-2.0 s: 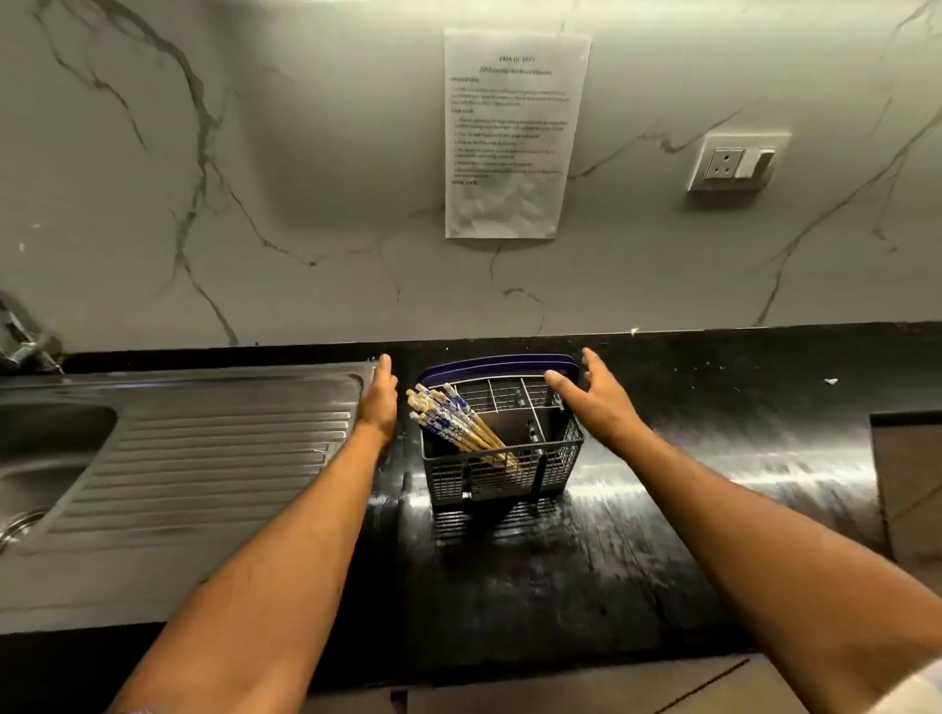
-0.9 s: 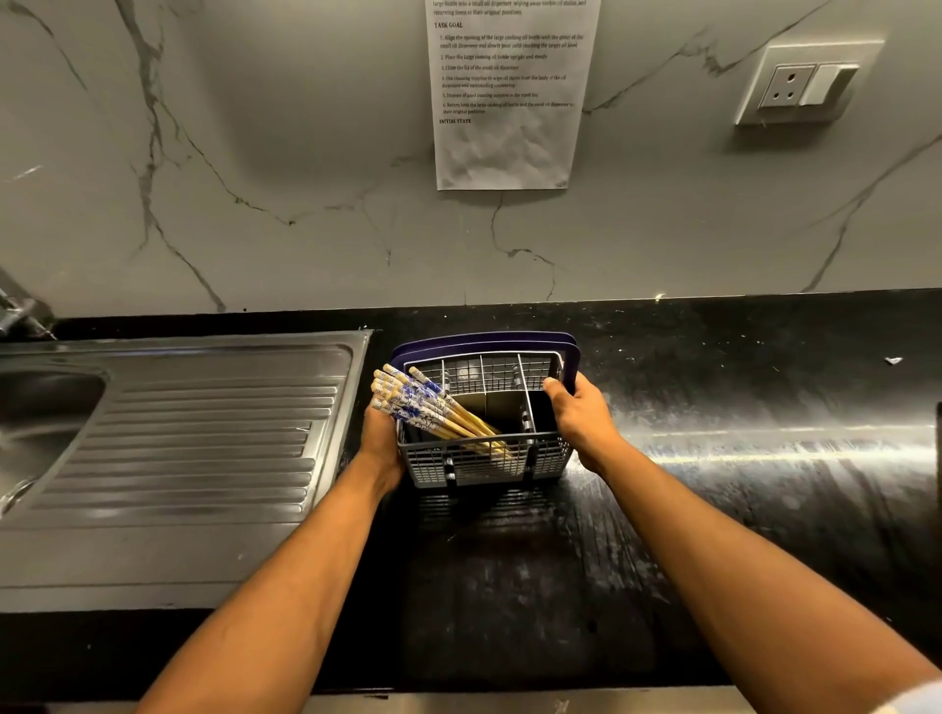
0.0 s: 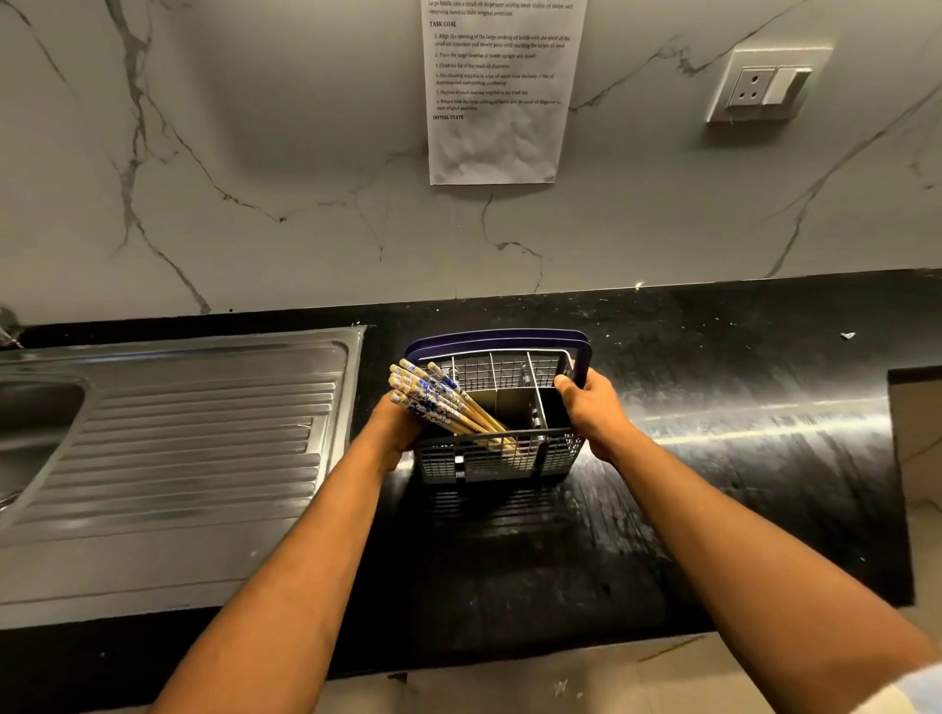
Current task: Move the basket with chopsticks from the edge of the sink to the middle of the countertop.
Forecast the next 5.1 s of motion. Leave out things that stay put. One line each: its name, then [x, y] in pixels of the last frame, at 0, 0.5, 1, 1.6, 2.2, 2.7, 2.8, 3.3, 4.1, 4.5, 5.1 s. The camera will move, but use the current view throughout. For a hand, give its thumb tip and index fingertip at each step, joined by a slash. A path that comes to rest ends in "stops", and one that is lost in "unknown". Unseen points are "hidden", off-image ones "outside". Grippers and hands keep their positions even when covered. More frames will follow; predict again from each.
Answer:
gray cutlery basket with purple handle: [496, 414] [510, 464] [574, 628] outside hidden hidden hidden hidden hidden hidden hidden
bundle of blue-patterned wooden chopsticks: [450, 405] [455, 455] [502, 634] outside hidden hidden hidden hidden hidden hidden hidden
left hand: [424, 405]/[438, 406] [438, 461]/[449, 464] [484, 643]/[504, 666] outside unknown
right hand: [560, 378]/[550, 377] [579, 429]/[566, 426] [647, 559]/[629, 561] outside unknown

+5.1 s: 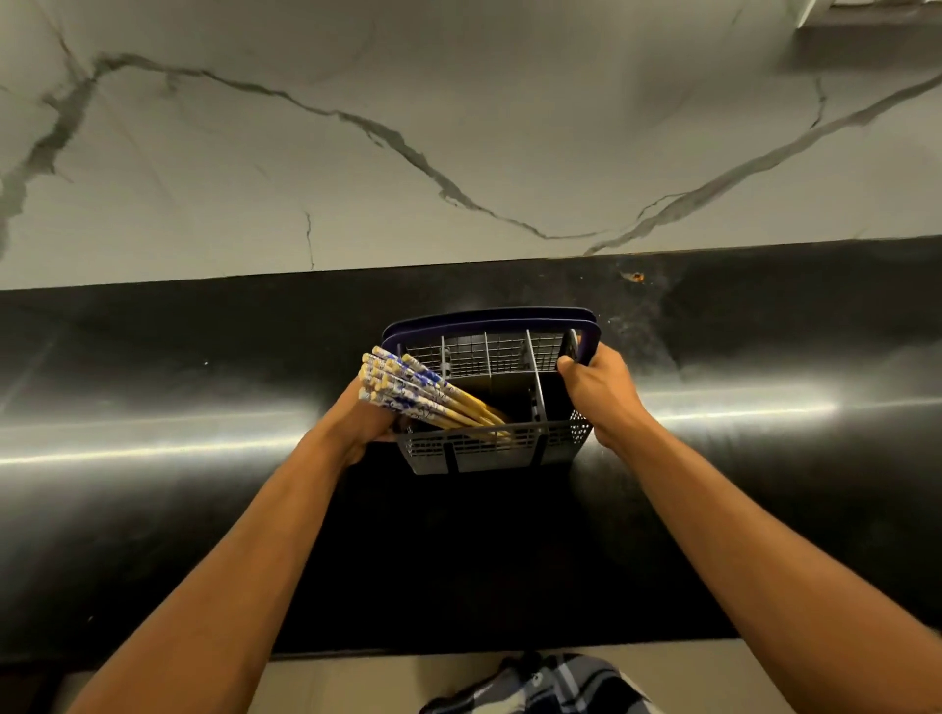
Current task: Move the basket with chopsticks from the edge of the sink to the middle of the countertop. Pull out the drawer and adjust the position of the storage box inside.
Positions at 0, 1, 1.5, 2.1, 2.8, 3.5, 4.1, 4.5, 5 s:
gray cutlery basket with purple handle: [492, 395] [480, 359] [478, 365] [480, 373] stops
bundle of blue-patterned wooden chopsticks: [433, 396] [436, 351] [433, 346] [443, 351] stops
brown drawer with black handle and white interior: [405, 641] [405, 641] [405, 641] [405, 641] [405, 641] [408, 663] outside outside outside
left hand: [403, 396]/[424, 402] [389, 341]/[409, 344] [378, 383]/[377, 359] [401, 586]/[379, 524] [438, 691]/[430, 640] [444, 687]/[438, 681] outside outside outside
right hand: [564, 362]/[550, 358] [547, 317]/[542, 319] [564, 372]/[595, 357] [646, 605]/[661, 552] [582, 707]/[596, 659] [608, 706]/[625, 660] outside outside outside

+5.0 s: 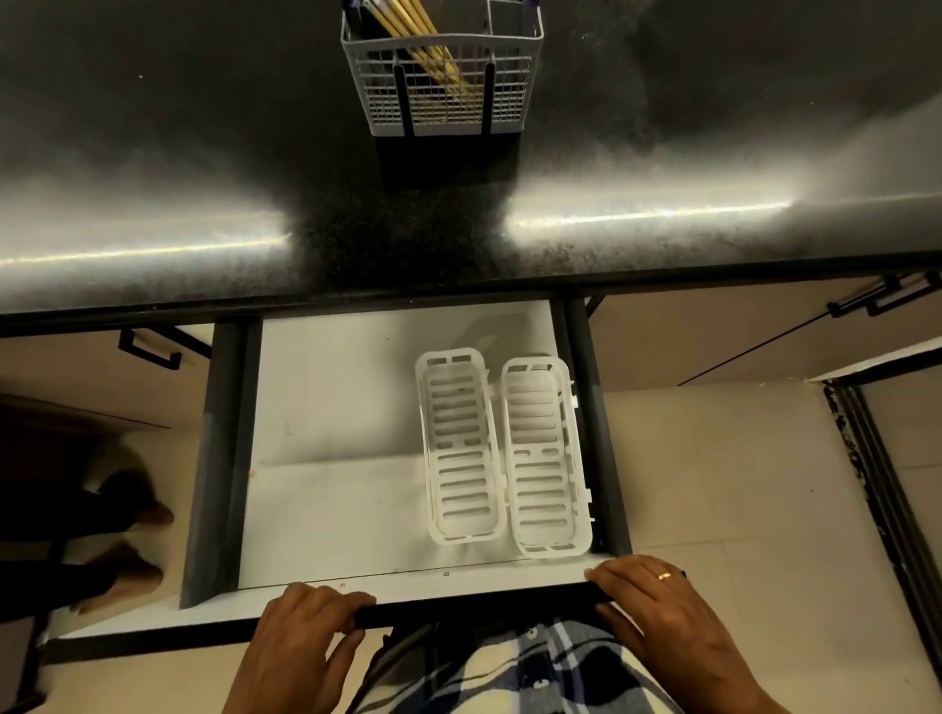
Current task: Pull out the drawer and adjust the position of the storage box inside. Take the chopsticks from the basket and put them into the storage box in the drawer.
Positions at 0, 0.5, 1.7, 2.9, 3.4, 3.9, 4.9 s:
white slotted hinged storage box: [503, 453] [504, 454] [510, 473] hidden hidden hidden hidden
left hand: [367, 628]/[373, 609] [441, 436]/[417, 400] [447, 476]/[433, 431] outside outside outside outside
right hand: [599, 590]/[590, 570] [567, 432]/[566, 400] [577, 456]/[571, 405] outside outside outside outside

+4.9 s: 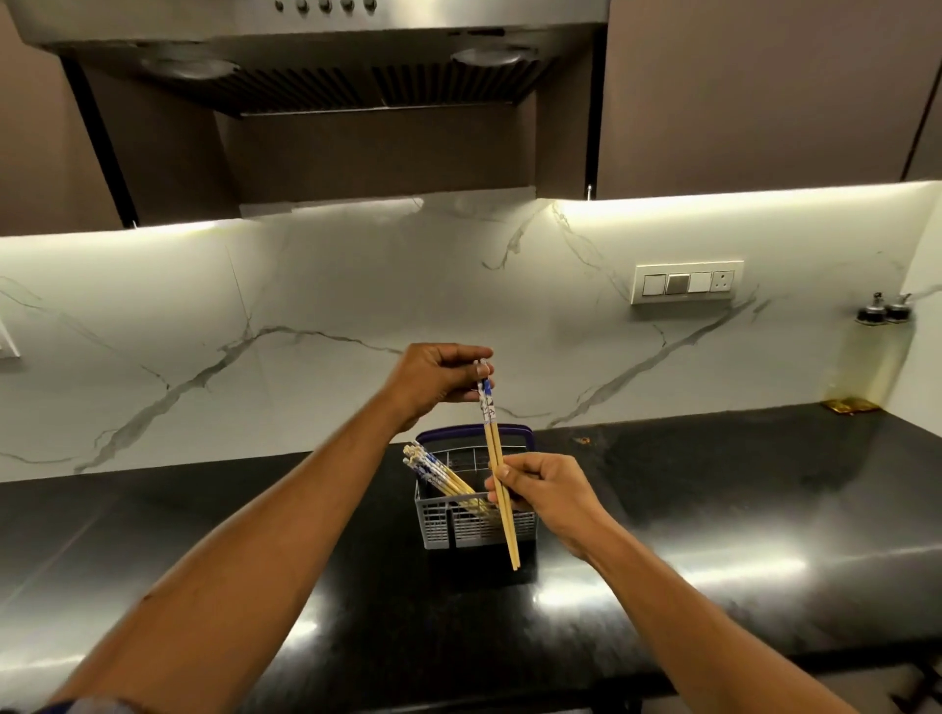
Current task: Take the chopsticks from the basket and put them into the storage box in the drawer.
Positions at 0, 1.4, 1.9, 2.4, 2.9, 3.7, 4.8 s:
pair of blue-patterned wooden chopsticks: [497, 465] outside outside outside outside stops
left hand: [481, 373]/[488, 356] outside outside outside outside [441, 459]/[436, 449] [428, 455]/[429, 447]
right hand: [500, 471]/[490, 470] outside outside outside outside [475, 460]/[475, 437] [462, 467]/[459, 456]

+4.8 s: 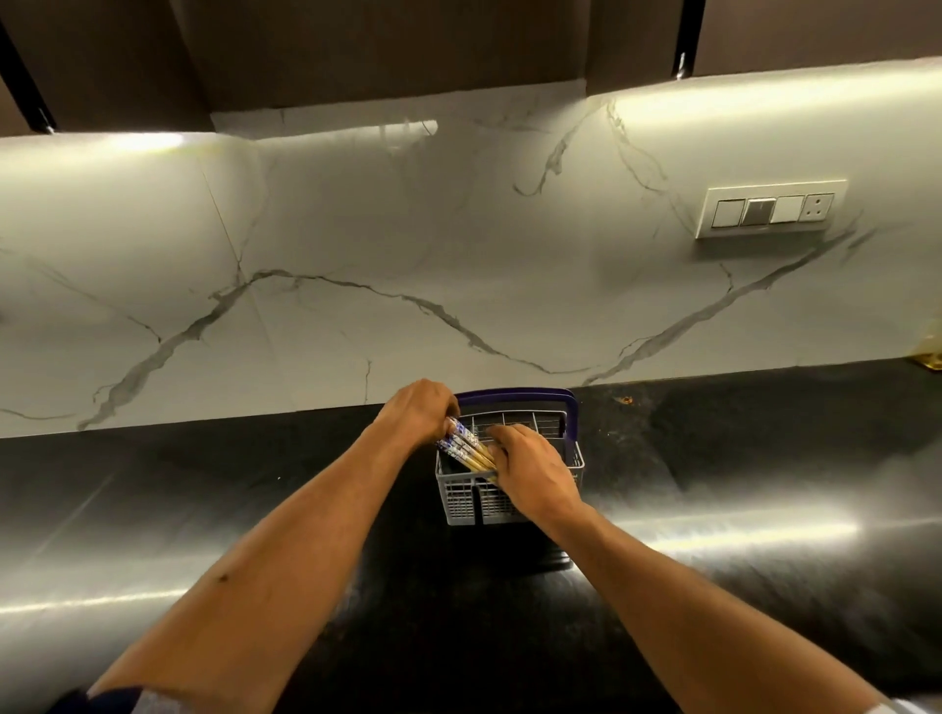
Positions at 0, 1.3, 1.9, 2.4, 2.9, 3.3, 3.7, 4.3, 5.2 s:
pair of blue-patterned wooden chopsticks: hidden [520, 364] [598, 519] outside outside outside outside outside outside
left hand: [451, 425]/[452, 416] [499, 242]/[506, 230] [586, 408]/[589, 394] outside outside outside outside outside outside
right hand: [493, 443]/[489, 428] [522, 382]/[511, 379] [602, 545]/[589, 546] outside outside outside outside outside outside

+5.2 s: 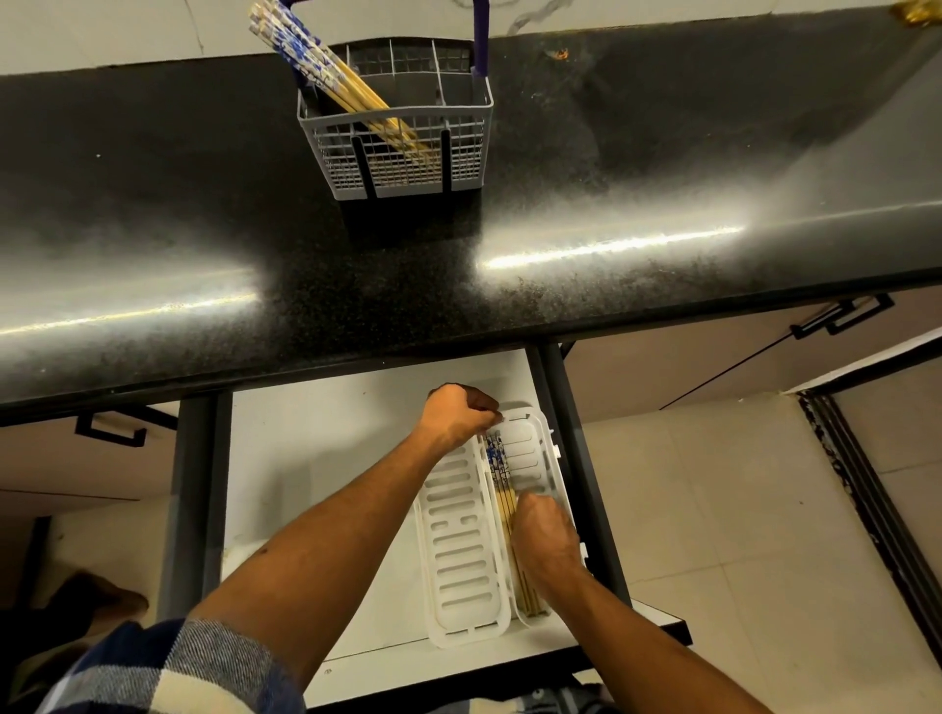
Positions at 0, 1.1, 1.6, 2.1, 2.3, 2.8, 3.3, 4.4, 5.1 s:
pair of blue-patterned wooden chopsticks: hidden hidden hidden hidden [339, 19] outside outside outside [526, 311]
left hand: [496, 415]/[485, 406] outside [273, 21]/[276, 20] outside outside outside outside outside [506, 177]/[508, 160]
right hand: [521, 515]/[517, 516] outside [308, 52]/[307, 55] [304, 30]/[313, 56] outside outside outside outside [518, 300]/[512, 307]

